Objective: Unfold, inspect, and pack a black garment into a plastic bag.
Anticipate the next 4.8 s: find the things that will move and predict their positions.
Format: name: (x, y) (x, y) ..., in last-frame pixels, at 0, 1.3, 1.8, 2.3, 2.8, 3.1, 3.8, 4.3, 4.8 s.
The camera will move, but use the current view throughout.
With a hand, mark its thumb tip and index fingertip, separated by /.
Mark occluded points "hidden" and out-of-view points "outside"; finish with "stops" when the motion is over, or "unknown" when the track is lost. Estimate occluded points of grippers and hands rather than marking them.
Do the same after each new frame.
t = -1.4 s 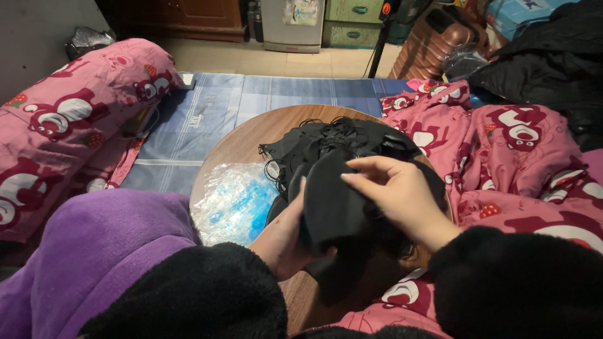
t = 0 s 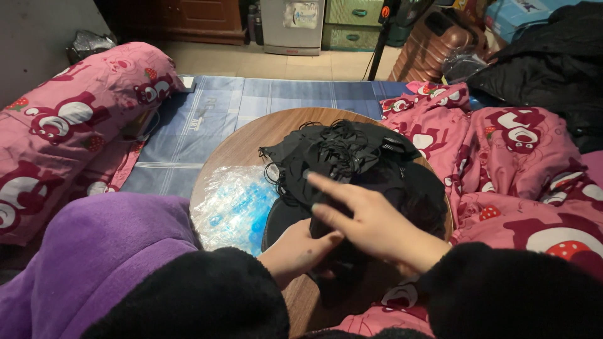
black folded fabric garment: (330, 231) (337, 219) (347, 198) (346, 204) (348, 206) (348, 207) (348, 208) (362, 198) (341, 209)
clear plastic bag: hidden hidden hidden (248, 237) (241, 240) (239, 237) (238, 200) (310, 190) (305, 187)
left hand: (346, 228)/(344, 238) (331, 200)/(351, 232) (277, 189)/(264, 206) (261, 230)/(248, 233) (235, 209)/(224, 217) (229, 224)/(220, 215) (223, 176)/(226, 187) (308, 179)/(299, 187) (290, 188)/(276, 157)
right hand: (319, 210)/(310, 179) (347, 203)/(334, 193) (358, 179)/(356, 181) (353, 191)/(352, 190) (355, 192)/(354, 192) (356, 194)/(355, 193) (355, 194)/(356, 192) (370, 172)/(352, 172) (354, 185)/(346, 187)

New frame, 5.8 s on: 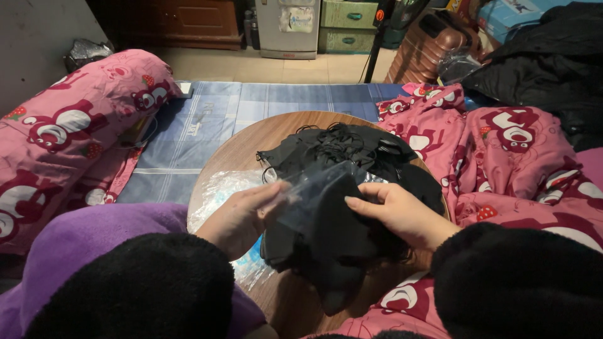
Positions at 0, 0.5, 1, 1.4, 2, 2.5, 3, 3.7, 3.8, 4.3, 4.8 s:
black folded fabric garment: (339, 217) (348, 212) (340, 221) (332, 225) (332, 228) (341, 220) (351, 222) (347, 223) (330, 200) (332, 198) (324, 202)
clear plastic bag: (316, 196) (315, 172) (281, 140) (311, 172) (311, 174) (302, 155) (300, 157) (309, 175) (316, 175) (339, 187) (341, 200)
left hand: (284, 179)/(294, 183) (265, 171)/(287, 163) (287, 161)/(298, 155) (315, 203)/(330, 190) (317, 199)/(330, 188) (322, 193)/(334, 164) (338, 207)/(353, 186) (348, 219)/(357, 187) (357, 224)/(370, 193) (395, 260)/(408, 238) (287, 177)/(287, 180)
right hand: (344, 204)/(341, 203) (348, 198)/(345, 195) (349, 208)/(332, 193) (339, 222)/(324, 200) (335, 222)/(323, 196) (330, 198)/(329, 181) (348, 179)/(341, 173) (340, 189)/(333, 181) (346, 186)/(339, 172) (347, 187)/(353, 172) (333, 200)/(339, 177)

